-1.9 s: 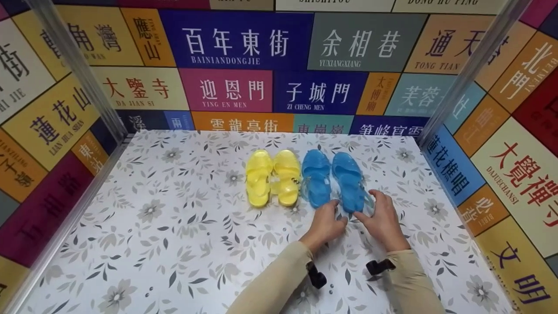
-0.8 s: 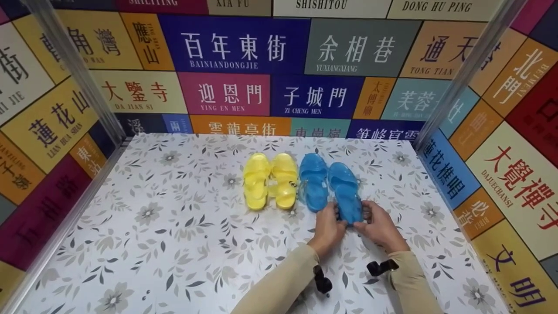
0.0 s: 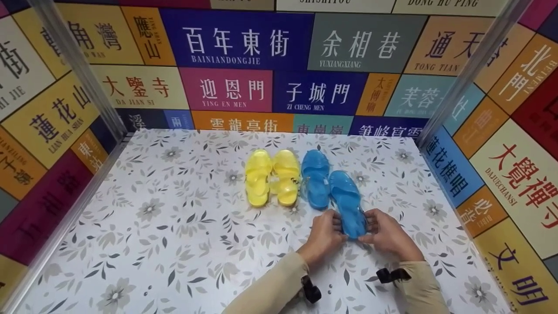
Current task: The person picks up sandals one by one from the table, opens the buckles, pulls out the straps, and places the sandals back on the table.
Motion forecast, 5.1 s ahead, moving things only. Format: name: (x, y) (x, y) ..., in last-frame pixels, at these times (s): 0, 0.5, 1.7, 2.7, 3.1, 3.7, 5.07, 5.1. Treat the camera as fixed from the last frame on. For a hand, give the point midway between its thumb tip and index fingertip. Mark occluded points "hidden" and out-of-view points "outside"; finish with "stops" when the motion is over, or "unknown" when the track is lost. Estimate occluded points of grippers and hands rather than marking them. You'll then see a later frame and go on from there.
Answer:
left hand: (348, 225) (348, 202) (362, 210) stops
right hand: (366, 223) (369, 216) (368, 212) stops

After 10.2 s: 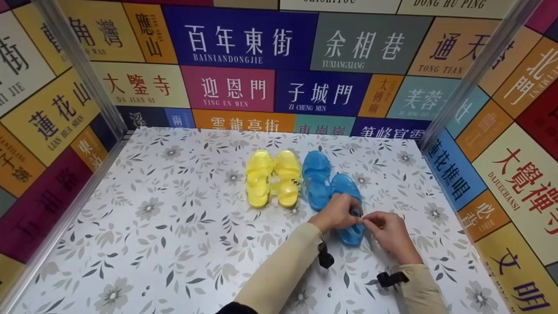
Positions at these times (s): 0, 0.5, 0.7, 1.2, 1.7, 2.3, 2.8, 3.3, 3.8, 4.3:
left hand: (368, 214) (367, 214) (366, 213) (364, 211) (360, 211) (360, 206) (360, 206) (358, 204) (357, 211) (355, 206)
right hand: (368, 215) (367, 215) (368, 213) (368, 211) (371, 199) (359, 210) stops

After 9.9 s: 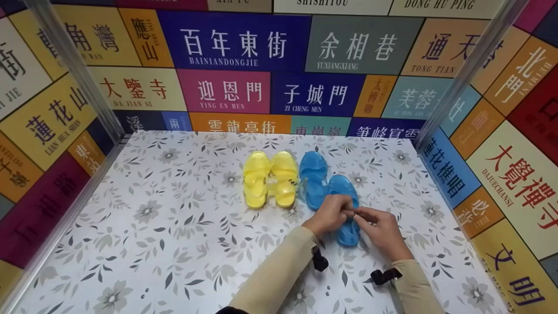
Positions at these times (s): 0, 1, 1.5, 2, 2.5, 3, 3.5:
blue jelly sandal: (346, 208) (345, 209) (344, 209) (346, 208) (349, 194) (346, 184) (345, 180)
left hand: (355, 207) (353, 210) (344, 224) (351, 222) (349, 201) (345, 193) (344, 190)
right hand: (359, 209) (362, 213) (359, 224) (359, 226) (362, 209) (358, 198) (359, 195)

